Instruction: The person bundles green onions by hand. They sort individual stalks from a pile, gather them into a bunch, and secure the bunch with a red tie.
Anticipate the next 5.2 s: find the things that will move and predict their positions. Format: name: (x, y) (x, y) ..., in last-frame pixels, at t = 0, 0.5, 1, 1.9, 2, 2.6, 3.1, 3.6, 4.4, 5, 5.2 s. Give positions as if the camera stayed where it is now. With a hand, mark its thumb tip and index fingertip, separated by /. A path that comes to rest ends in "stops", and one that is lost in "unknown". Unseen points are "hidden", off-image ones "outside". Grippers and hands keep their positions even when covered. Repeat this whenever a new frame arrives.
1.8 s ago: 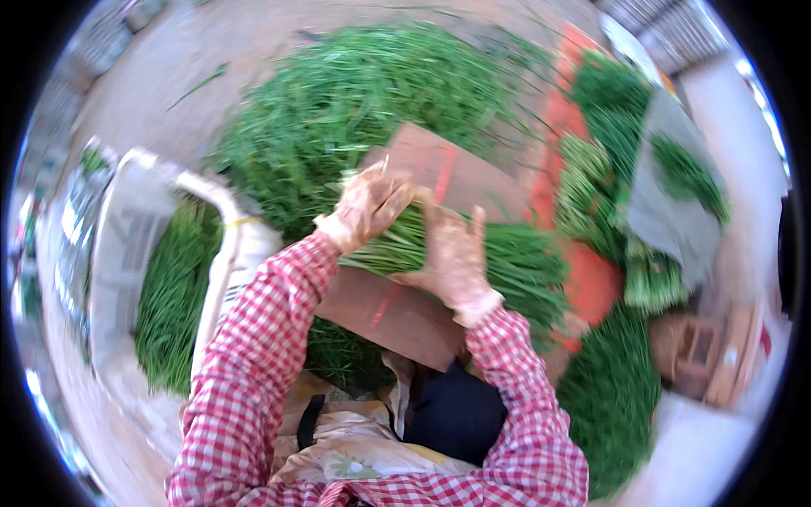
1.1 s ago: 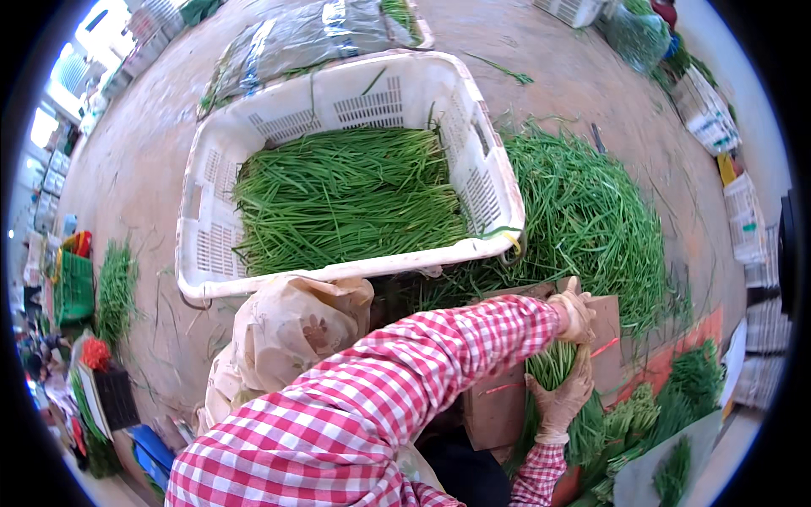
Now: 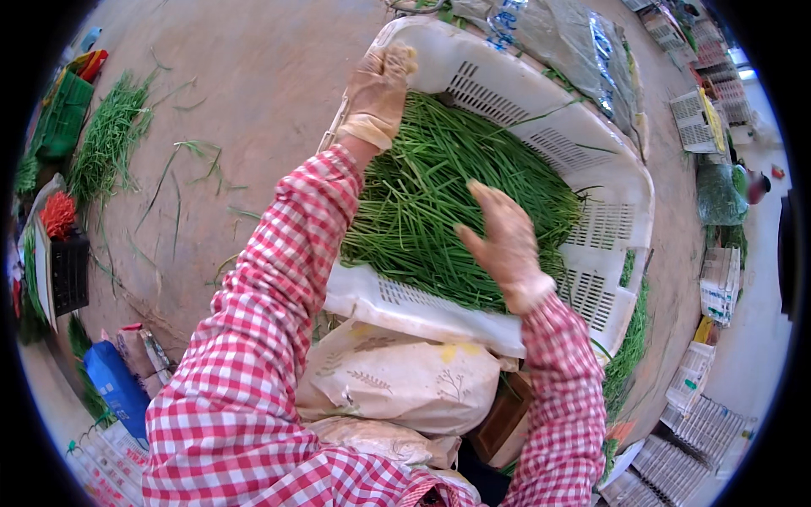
white plastic crate: (484, 196) (482, 208) (486, 219) (479, 224) (480, 220) (484, 195) stops
loose bunch of green onions: hidden hidden hidden (450, 254) (449, 249) (519, 231) (489, 235) (592, 350) outside (405, 417) (399, 406)
left hand: (408, 51)/(414, 56) (417, 59)/(410, 66) (417, 57)/(413, 59) (424, 66)/(417, 70) (423, 68)/(414, 73) (494, 260)/(507, 181) (489, 275)/(508, 225) (447, 200)/(439, 150) outside/(514, 467) (329, 440)/(338, 430) (318, 414)/(339, 409)
right hand: (467, 233)/(487, 188) (449, 208)/(455, 192) (375, 245)/(381, 181) (369, 265)/(363, 248) (374, 268)/(366, 244) (528, 219)/(534, 190) (475, 236)/(507, 188) (666, 400)/(676, 369) (574, 500)/(574, 486) (597, 438)/(584, 434) (559, 431)/(561, 421)

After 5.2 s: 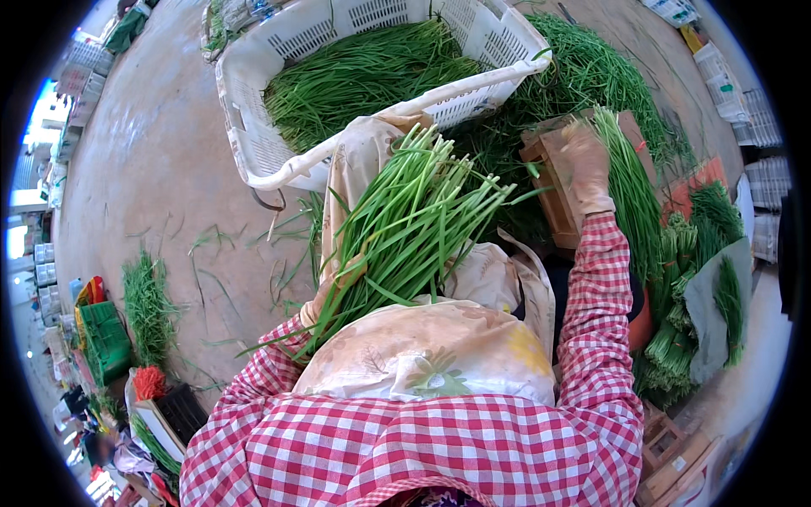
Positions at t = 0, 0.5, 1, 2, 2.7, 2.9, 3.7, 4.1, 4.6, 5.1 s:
loose bunch of green onions: (399, 226) (386, 228) (374, 229) (375, 232) (419, 231) (425, 238) (414, 230) (408, 236) (414, 232) (399, 227)
left hand: (333, 275)/(362, 270) (325, 279)/(350, 265) (312, 279)/(334, 267) (318, 279)/(345, 260) (372, 307)/(387, 260) (389, 327)/(395, 267) (394, 296)/(388, 241) (370, 296)/(377, 261) (390, 296)/(384, 247) (389, 288)/(364, 230)
right hand: (568, 134)/(569, 132) (446, 198)/(452, 184) (502, 168)/(513, 140) (440, 246)/(434, 200) (445, 197)/(449, 176) (453, 183)/(436, 173) (459, 212)/(461, 157) (448, 216)/(438, 191) (520, 166)/(527, 161) (420, 225)/(450, 149)

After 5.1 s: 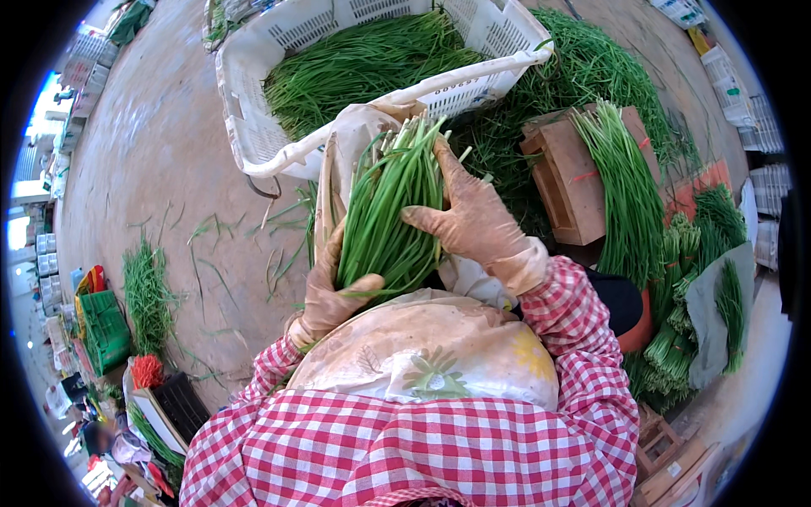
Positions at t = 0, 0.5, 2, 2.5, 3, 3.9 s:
loose bunch of green onions: (390, 215) (398, 224) (406, 228) (389, 223) (477, 189) (384, 212)
left hand: (378, 279)/(356, 218) (297, 270)/(348, 229) (309, 279)/(359, 240) (306, 269)/(351, 234) (427, 282)/(427, 199) (366, 273)/(381, 234)
right hand: (411, 215)/(446, 138) (487, 132)/(483, 126) (472, 114)/(474, 84) (519, 221)/(507, 213) (515, 170)/(452, 147) (433, 243)/(434, 189)

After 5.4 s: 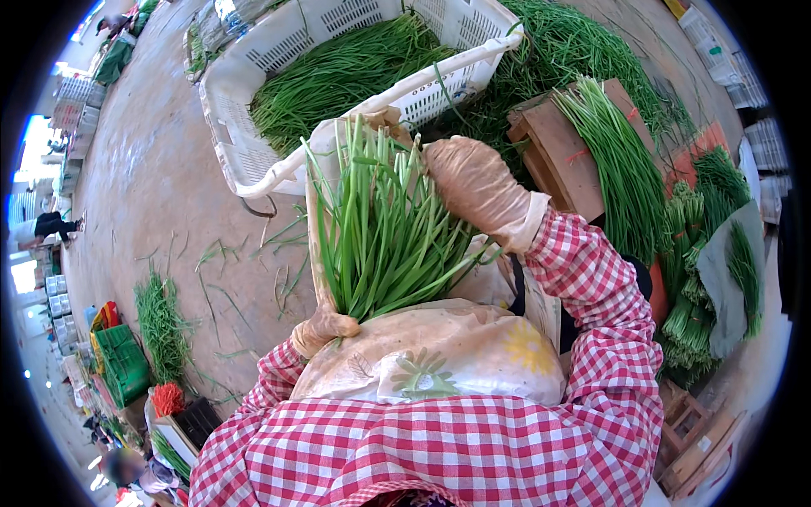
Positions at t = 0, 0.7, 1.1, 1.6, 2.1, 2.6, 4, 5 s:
loose bunch of green onions: (387, 231) (383, 223) (372, 217) (378, 223) (372, 231) (360, 228) (363, 227) (367, 227)
left hand: (354, 324)/(355, 249) (351, 277)/(373, 260) (367, 285)/(367, 240) (361, 287)/(361, 242) (323, 279)/(351, 259) (324, 290)/(353, 261) (313, 301)/(342, 271) (317, 297)/(348, 264)
right hand: (442, 165)/(434, 155) (482, 135)/(481, 119) (428, 229)/(436, 187) (470, 155)/(463, 134) (452, 169)/(456, 166) (427, 206)/(433, 173) (506, 181)/(500, 165) (463, 230)/(442, 209)

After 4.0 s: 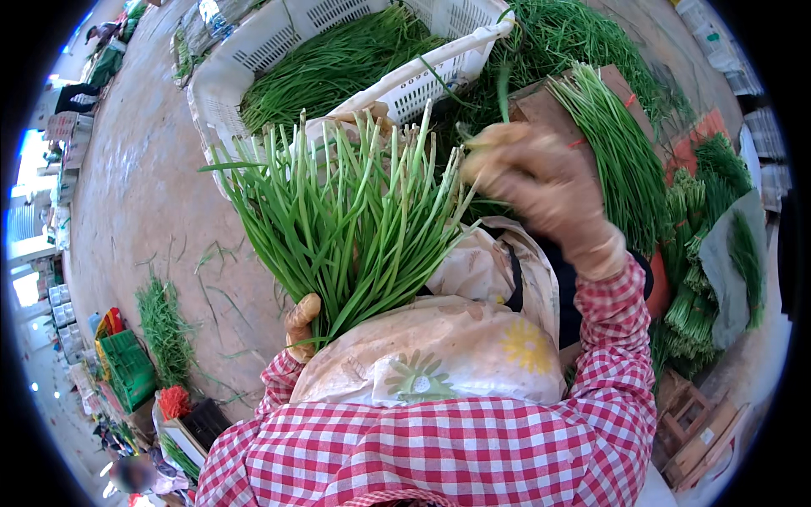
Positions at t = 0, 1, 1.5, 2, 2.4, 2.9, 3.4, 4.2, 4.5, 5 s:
loose bunch of green onions: (352, 228) (355, 229) (352, 232) (359, 232) (356, 234) (381, 229) (403, 233) (383, 209) (405, 210) (406, 216)
left hand: (305, 307)/(333, 273) (308, 303)/(339, 267) (317, 301)/(344, 264) (320, 292)/(350, 266) (303, 307)/(337, 276) (350, 310)/(368, 264) (378, 307)/(381, 259) (387, 281)/(383, 250) (392, 286)/(377, 242) (396, 289)/(388, 244)
right hand: (494, 178)/(488, 162) (453, 228)/(431, 206) (437, 240)/(422, 212) (432, 175)/(426, 164) (505, 91)/(513, 84) (492, 170)/(420, 176) (500, 56)/(483, 88) (423, 225)/(412, 168) (581, 84)/(563, 66) (448, 153)/(445, 144)

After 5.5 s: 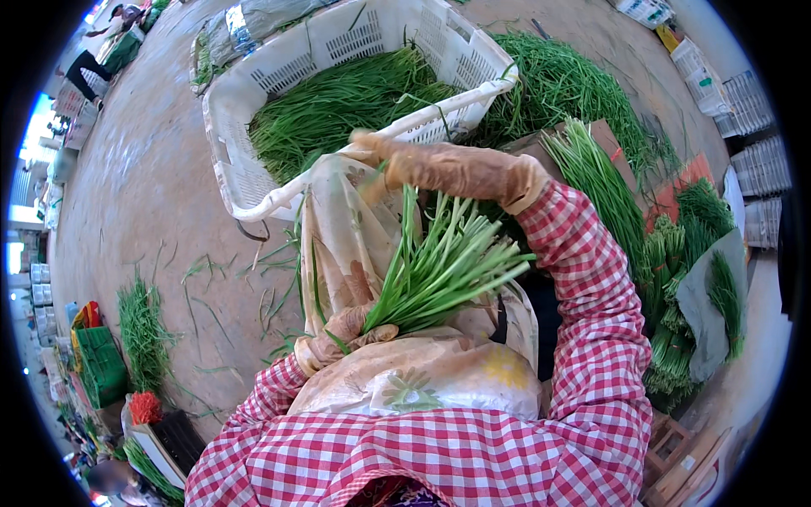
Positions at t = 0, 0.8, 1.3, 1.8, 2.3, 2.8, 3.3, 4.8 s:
loose bunch of green onions: (433, 269) (389, 258) (379, 266) (398, 257) (400, 259) (406, 259) (394, 260) (383, 262)
left hand: (387, 333)/(403, 300) (361, 293)/(379, 279) (311, 264)/(359, 265) (369, 326)/(380, 292) (370, 314)/(376, 282) (376, 319)/(385, 288) (375, 309)/(381, 276) (336, 303)/(360, 289)
right hand: (403, 157)/(366, 138) (407, 282)/(430, 249) (569, 200)/(551, 188) (418, 175)/(425, 173) (483, 118)/(476, 111) (426, 174)/(426, 174) (394, 190)/(406, 164) (441, 191)/(452, 175)

